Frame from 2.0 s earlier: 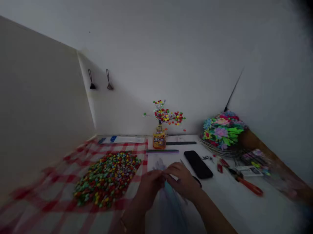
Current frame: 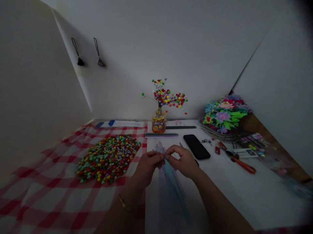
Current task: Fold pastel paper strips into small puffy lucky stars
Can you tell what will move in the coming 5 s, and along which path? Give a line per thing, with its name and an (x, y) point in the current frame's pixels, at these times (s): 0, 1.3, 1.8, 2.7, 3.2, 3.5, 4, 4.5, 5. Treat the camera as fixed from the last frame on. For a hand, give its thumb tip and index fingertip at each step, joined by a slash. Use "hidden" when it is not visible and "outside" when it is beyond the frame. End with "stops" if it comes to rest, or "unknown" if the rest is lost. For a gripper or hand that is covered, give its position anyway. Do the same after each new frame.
lavender paper strip: (165, 156) (171, 157) (171, 143) (171, 148) stops
left hand: (164, 156)/(164, 158) (167, 162)/(167, 159) (165, 155)/(164, 154) (165, 155)/(163, 153) stops

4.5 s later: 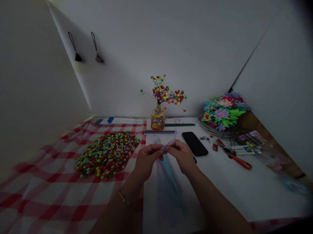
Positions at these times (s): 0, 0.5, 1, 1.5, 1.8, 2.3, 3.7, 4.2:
lavender paper strip: (170, 143) (168, 144) (167, 142) (172, 143) (168, 155) (159, 151) (168, 143) (168, 144)
left hand: (163, 151)/(163, 147) (163, 151)/(163, 147) (162, 151)/(161, 151) (158, 149)/(160, 154) (159, 148)/(158, 150) (160, 149)/(160, 151) (164, 152)/(165, 151) (164, 152)/(163, 150)
right hand: (167, 147)/(166, 148) (165, 147)/(166, 150) (165, 147)/(165, 151) (165, 151)/(160, 151) (165, 147)/(163, 146) (164, 149)/(163, 150) (166, 148)/(169, 150) (167, 147)/(169, 150)

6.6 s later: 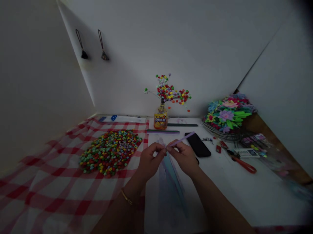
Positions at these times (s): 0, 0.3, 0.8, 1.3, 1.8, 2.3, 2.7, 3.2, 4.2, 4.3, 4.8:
lavender paper strip: (175, 144) (168, 149) (175, 157) (164, 150) (161, 143) (161, 140) (172, 141) (173, 144) stops
left hand: (165, 151)/(165, 153) (166, 149)/(166, 151) (162, 148)/(161, 151) (164, 149)/(162, 152) (163, 149)/(163, 152) (162, 148)/(161, 146) (167, 151)/(168, 150) (168, 152)/(168, 151) (167, 151)/(167, 150) (166, 151)/(166, 150) (166, 151)/(165, 150)

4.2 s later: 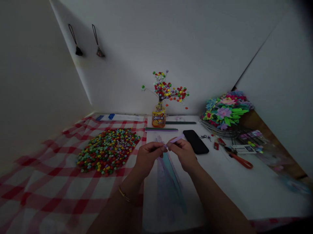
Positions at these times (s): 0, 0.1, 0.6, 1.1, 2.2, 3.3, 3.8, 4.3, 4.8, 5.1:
lavender paper strip: (171, 142) (171, 142) (169, 144) (171, 149) (160, 143) (171, 143) (168, 144) stops
left hand: (165, 149)/(165, 147) (164, 148)/(164, 147) (163, 148)/(162, 147) (160, 144)/(162, 150) (162, 147)/(161, 147) (166, 151)/(165, 149) (167, 151)/(163, 151) (164, 148)/(165, 145) stops

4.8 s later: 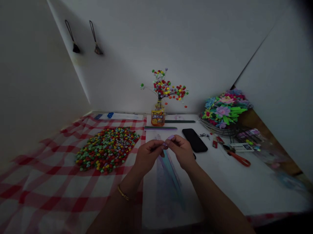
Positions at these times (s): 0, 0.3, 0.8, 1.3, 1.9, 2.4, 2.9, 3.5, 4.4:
lavender paper strip: (168, 141) (167, 141) (166, 142) (166, 147) (167, 142) (169, 143) (168, 145) (166, 145) (161, 146)
left hand: (164, 147)/(165, 144) (164, 147)/(165, 146) (163, 148)/(164, 150) (161, 145)/(163, 150) (163, 146)/(162, 148) (163, 147)/(163, 148) (164, 152)/(164, 145) (160, 148)/(161, 143) (160, 146)/(160, 144)
right hand: (167, 142)/(168, 145) (166, 142)/(168, 145) (165, 144)/(165, 146) (166, 147)/(163, 148) (165, 145)/(166, 143) (167, 145)/(166, 145) (166, 146)/(165, 147) (168, 147)/(168, 143) (166, 149)/(163, 148)

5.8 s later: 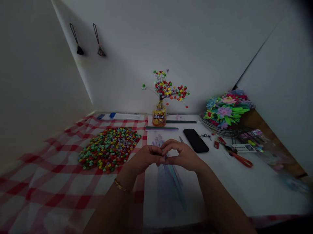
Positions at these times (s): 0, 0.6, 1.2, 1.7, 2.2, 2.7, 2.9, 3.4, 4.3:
lavender paper strip: (163, 153) (162, 154) (166, 159) (166, 155) (164, 153) (166, 147) stops
left hand: (164, 161)/(165, 157) (163, 162)/(164, 160) (166, 162)/(165, 163) (165, 160)/(165, 162) (162, 151)/(164, 158) (167, 151)/(167, 143) (166, 149)/(166, 142) (166, 148)/(165, 144) (164, 146)/(162, 148)
right hand: (164, 163)/(163, 156) (165, 161)/(163, 157) (167, 150)/(167, 154) (166, 155)/(169, 154) (165, 153)/(167, 153) (167, 144)/(169, 146) (168, 144)/(169, 146) (168, 143)/(168, 145) (167, 145)/(167, 148)

